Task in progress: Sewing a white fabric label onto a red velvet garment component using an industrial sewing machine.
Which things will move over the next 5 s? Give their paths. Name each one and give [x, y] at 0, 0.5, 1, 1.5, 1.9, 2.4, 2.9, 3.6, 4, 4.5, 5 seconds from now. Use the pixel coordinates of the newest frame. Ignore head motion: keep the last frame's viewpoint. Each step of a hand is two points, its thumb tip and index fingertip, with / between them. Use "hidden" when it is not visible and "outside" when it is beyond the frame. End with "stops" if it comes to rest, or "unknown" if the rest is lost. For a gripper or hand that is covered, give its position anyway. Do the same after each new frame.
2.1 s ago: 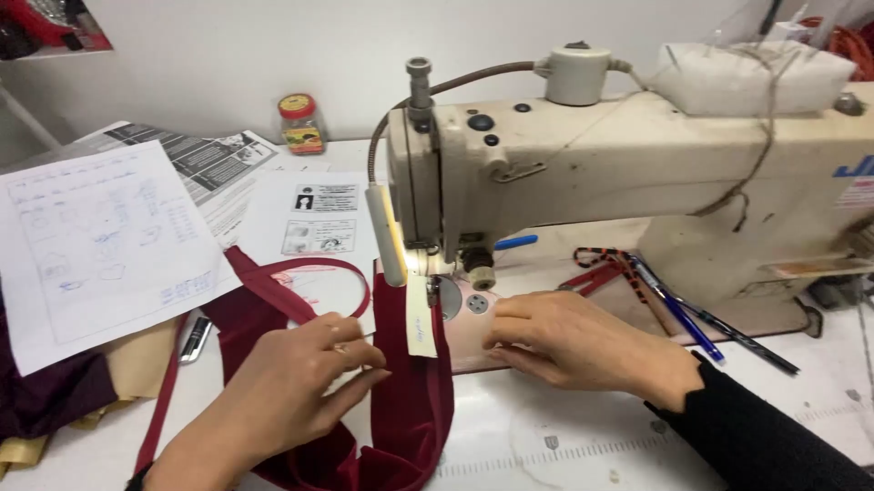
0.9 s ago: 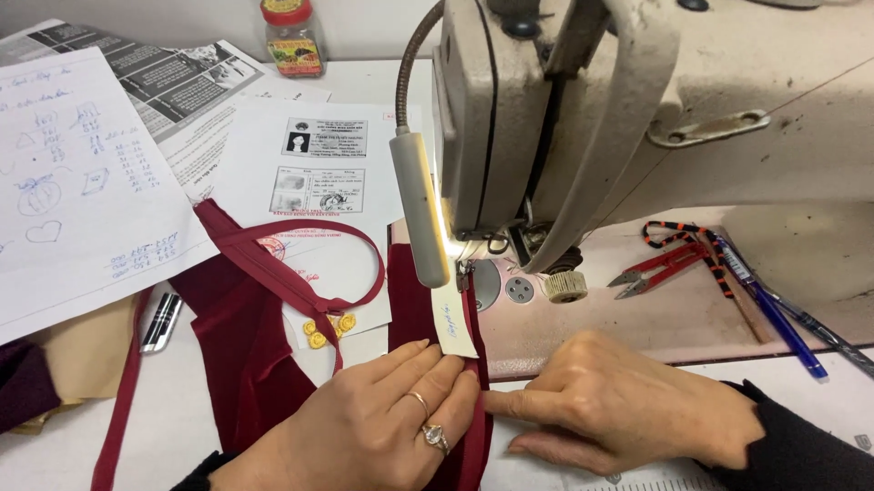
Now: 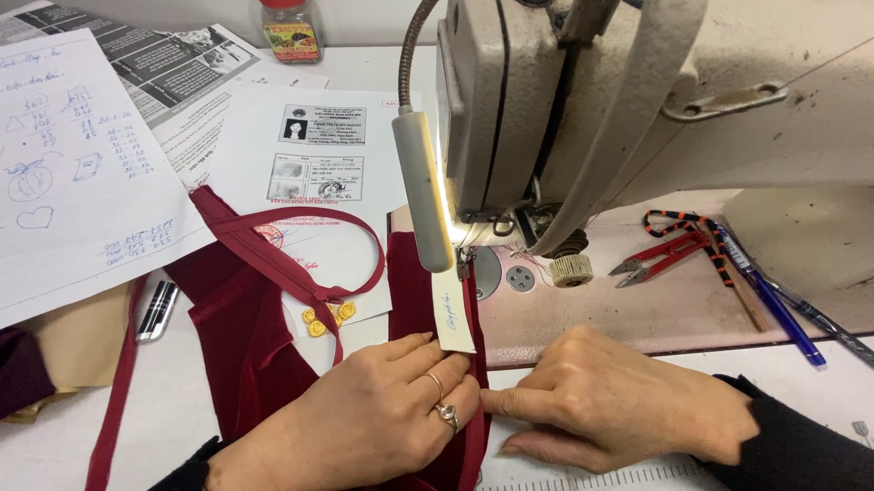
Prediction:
left hand: [473, 379]/[454, 395] [468, 373]/[453, 395] [470, 380]/[466, 387] [472, 379]/[467, 386] [466, 365]/[464, 372] [469, 368]/[467, 372] [469, 377]/[471, 379] [468, 381]/[474, 383] [474, 384]/[467, 391] [470, 388]/[466, 394] [471, 385]/[458, 394]
right hand: [500, 447]/[481, 410] [504, 439]/[466, 395] [503, 442]/[477, 404] [506, 444]/[482, 407] [504, 442]/[486, 409] [508, 437]/[480, 400] [505, 441]/[487, 404] [505, 441]/[484, 404] [512, 370]/[489, 354] [499, 366]/[464, 344] [495, 363]/[460, 344]

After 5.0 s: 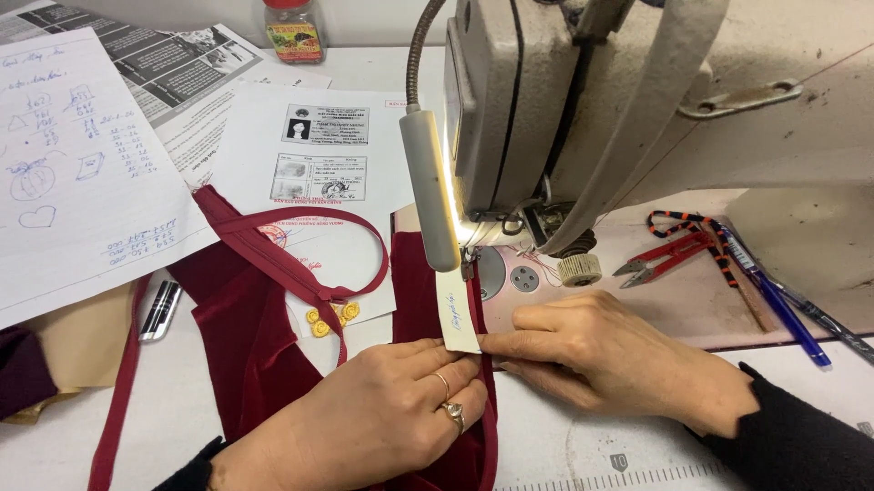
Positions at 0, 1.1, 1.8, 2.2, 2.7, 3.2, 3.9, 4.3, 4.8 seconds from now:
red velvet garment piece with binding: [417, 327] [440, 406] [442, 406] [437, 398] [448, 417] [455, 435] [456, 428] [455, 427] [449, 419]
left hand: [480, 382]/[466, 391] [442, 318]/[458, 312] [442, 314]/[455, 315] [421, 292]/[439, 299] [445, 326]/[448, 328] [473, 346]/[463, 347] [471, 340]/[464, 344] [470, 341]/[463, 345] [442, 318]/[441, 352]
right hand: [503, 360]/[468, 341] [504, 362]/[466, 342] [502, 358]/[484, 349] [503, 359]/[467, 343] [502, 358]/[470, 346] [505, 359]/[479, 347] [504, 361]/[476, 346] [504, 359]/[481, 349] [505, 357]/[471, 343]

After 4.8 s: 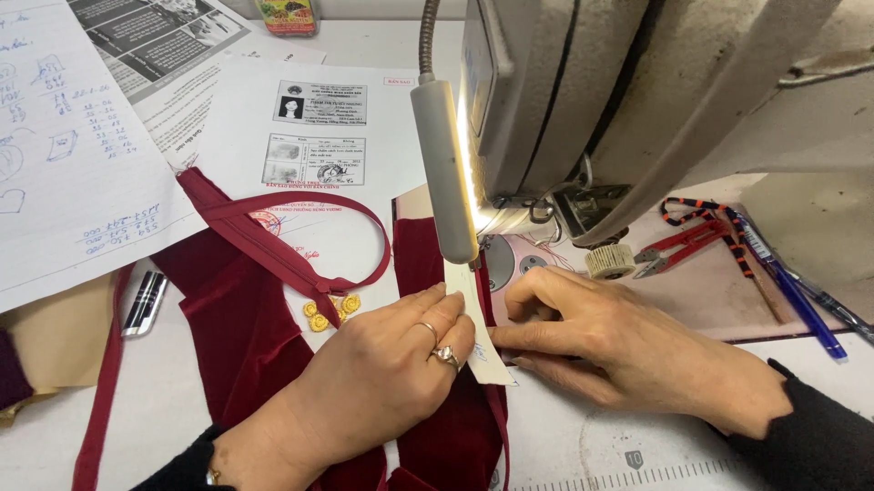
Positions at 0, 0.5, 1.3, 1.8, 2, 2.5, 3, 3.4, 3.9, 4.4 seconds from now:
red velvet garment piece with binding: [457, 420] [457, 419] [461, 421] [453, 414] [453, 409] [452, 404] [451, 394] [451, 389] [445, 373] [447, 366]
white label strip with handwriting: [472, 314] [471, 313] [467, 293] [467, 285] [464, 281] [464, 277] [481, 330] [481, 327] [478, 315] [473, 303]
left hand: [450, 313]/[448, 348] [451, 314]/[450, 339] [466, 321]/[473, 322] [461, 305]/[474, 313] [466, 301]/[475, 308] [463, 296]/[469, 313] [462, 285]/[464, 306] [470, 285]/[461, 310] [468, 280]/[469, 292] [446, 288]/[460, 283]
right hand: [516, 354]/[480, 339] [514, 356]/[492, 343] [510, 353]/[483, 339] [514, 343]/[485, 328] [514, 339]/[491, 326] [509, 342]/[483, 318] [510, 336]/[483, 310] [512, 331]/[486, 307] [517, 323]/[485, 295] [525, 314]/[489, 277]

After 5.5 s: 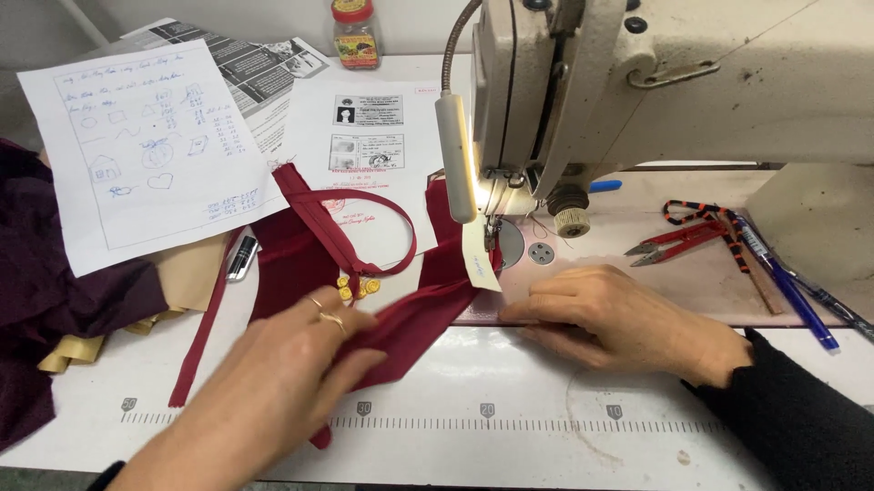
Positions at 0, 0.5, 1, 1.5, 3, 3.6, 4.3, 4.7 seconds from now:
red velvet garment piece with binding: [417, 316] [455, 390] [442, 280] [448, 284] [446, 288] [451, 357] stops
left hand: [377, 357]/[374, 329] [469, 355]/[483, 343] [484, 351]/[493, 344] [477, 345]/[487, 345] [480, 350]/[485, 348] [475, 277]/[473, 274] [467, 286]/[475, 283] [469, 291]/[477, 288]
right hand: [518, 333]/[497, 319] [528, 339]/[510, 338] [523, 336]/[508, 331] [514, 304]/[510, 303] [511, 305]/[480, 288] [517, 304]/[494, 299] stops

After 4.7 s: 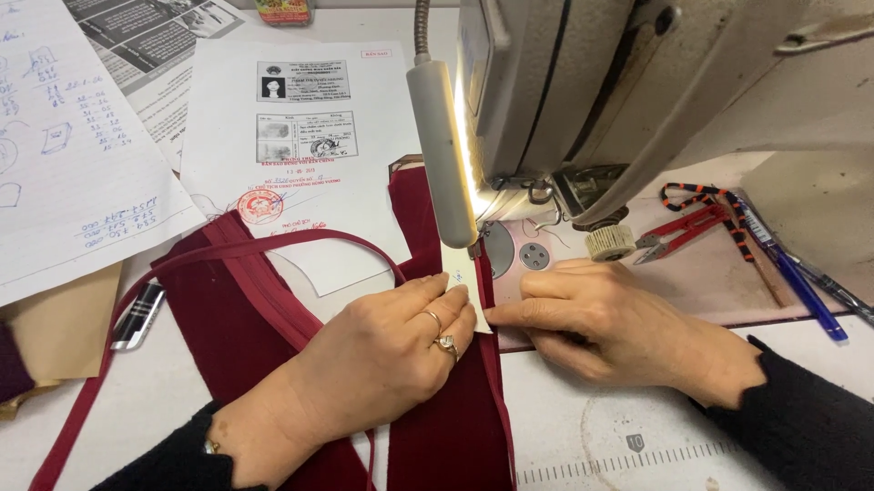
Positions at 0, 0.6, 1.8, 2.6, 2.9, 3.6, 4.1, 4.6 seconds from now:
red velvet garment piece with binding: [448, 406] [448, 408] [455, 389] [428, 281] [429, 287] stops
white label strip with handwriting: [460, 278] [459, 276] [457, 258] [465, 266] stops
left hand: [462, 316]/[470, 309] [467, 309]/[465, 313] [450, 281]/[467, 284] [506, 356]/[509, 356] [502, 376]/[496, 367] [509, 383]/[485, 379] [512, 381]/[477, 386] [515, 388]/[490, 379]
right hand: [525, 322]/[486, 317] [514, 302]/[478, 286] [516, 283]/[481, 263] [534, 289]/[508, 282] [528, 288]/[508, 282] [533, 292]/[507, 283] [532, 301]/[511, 299] [522, 322]/[482, 309]

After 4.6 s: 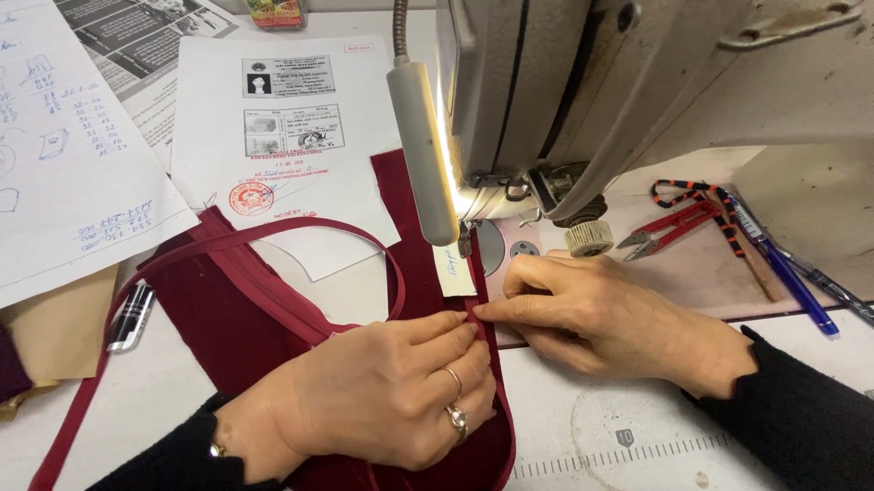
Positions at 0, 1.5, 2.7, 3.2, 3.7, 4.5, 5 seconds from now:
red velvet garment piece with binding: [421, 293] [448, 399] [450, 377] [449, 369] [449, 321] [440, 246] [423, 242]
white label strip with handwriting: [453, 267] [452, 265] [461, 255] [458, 257] [220, 136] [248, 158] [253, 161]
left hand: [502, 385]/[478, 377] [469, 295]/[444, 316] [459, 264]/[450, 279] [430, 250]/[418, 295] [246, 188]/[278, 236] [358, 206]/[350, 204] [339, 208]/[348, 207]
right hand: [511, 321]/[471, 308] [502, 322]/[475, 308] [504, 287]/[474, 280] [508, 291]/[475, 285] [532, 266]/[499, 249] [420, 115]/[432, 119] [454, 87]/[449, 86]

